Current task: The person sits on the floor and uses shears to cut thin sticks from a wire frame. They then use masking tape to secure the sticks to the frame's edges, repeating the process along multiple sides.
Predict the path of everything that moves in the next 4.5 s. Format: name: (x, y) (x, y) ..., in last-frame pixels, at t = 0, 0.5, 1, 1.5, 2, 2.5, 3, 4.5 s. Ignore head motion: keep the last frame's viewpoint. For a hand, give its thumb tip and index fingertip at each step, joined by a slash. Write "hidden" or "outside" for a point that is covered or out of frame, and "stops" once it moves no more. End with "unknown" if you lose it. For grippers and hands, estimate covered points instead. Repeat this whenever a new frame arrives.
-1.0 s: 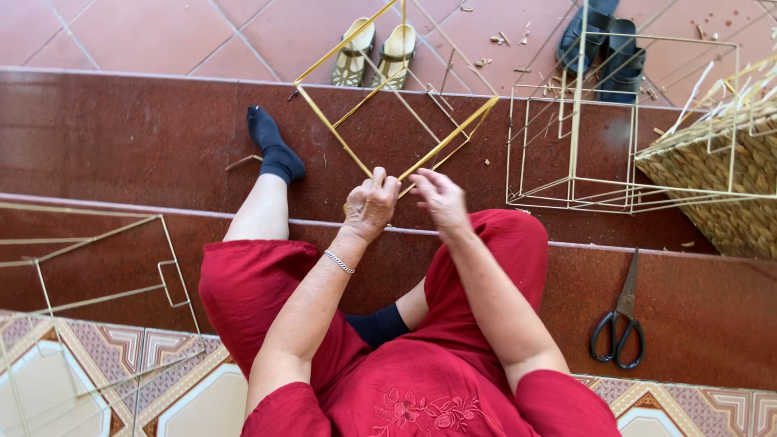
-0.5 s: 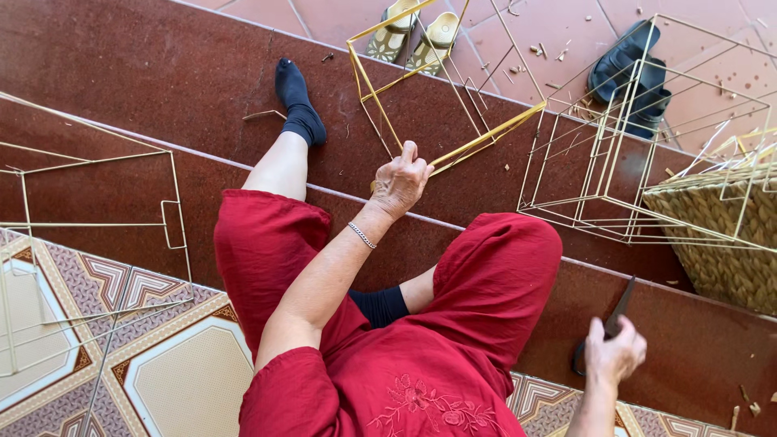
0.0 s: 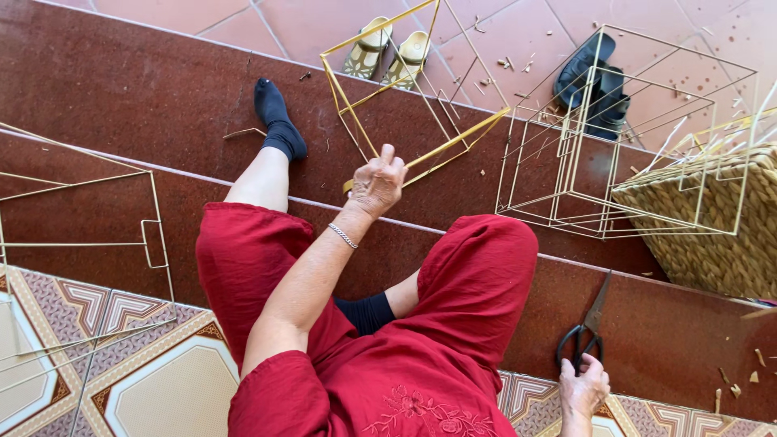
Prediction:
black-handled shears: (589, 328) (590, 331) (622, 340) (577, 273) (486, 231) (434, 225) (407, 236) (376, 216)
roll of yellow tape: (352, 187) (357, 187) (362, 188) (362, 188) (362, 188) (357, 184) (338, 196) hidden
left hand: (403, 168)/(394, 171) (384, 166)/(377, 152) (423, 155)/(421, 159) (411, 158)/(413, 157) (386, 156)/(370, 127) (365, 176)/(362, 173) (367, 169)/(362, 171) (354, 176)/(349, 180)
right hand: (563, 351)/(587, 349) (569, 343)/(608, 339) (604, 329)/(611, 332) (553, 283)/(559, 266) (483, 245)/(469, 232) (446, 240)/(425, 234) (412, 254)/(406, 243) (392, 229)/(385, 225)

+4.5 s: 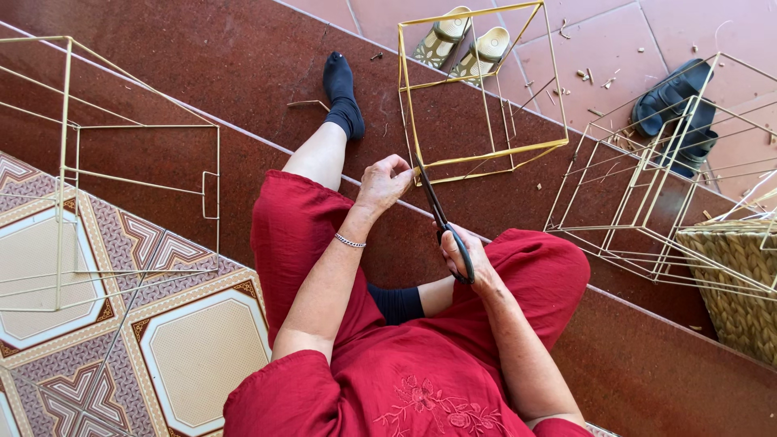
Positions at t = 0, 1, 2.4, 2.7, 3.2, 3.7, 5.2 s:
black-handled shears: (442, 222) (441, 216) (581, 377) stops
wire box frame with yellow-taped edges: (478, 95) (478, 95) (478, 106) (460, 102) (461, 112) (471, 106) (477, 108)
roll of yellow tape: hidden (410, 191) (515, 187) (582, 193) (655, 153) (654, 159) (596, 212)
left hand: (413, 172)/(406, 174) (409, 172)/(406, 172) (451, 126)/(451, 128) (488, 121)/(491, 119) (533, 68)/(537, 67) (454, 99)/(461, 98) (500, 229)/(512, 197)
right hand: (444, 233)/(434, 226) (434, 227)/(433, 224) (559, 380)/(595, 379) (581, 370)/(604, 368) (486, 215)/(484, 214) (549, 177)/(530, 189) (545, 200)/(548, 206)

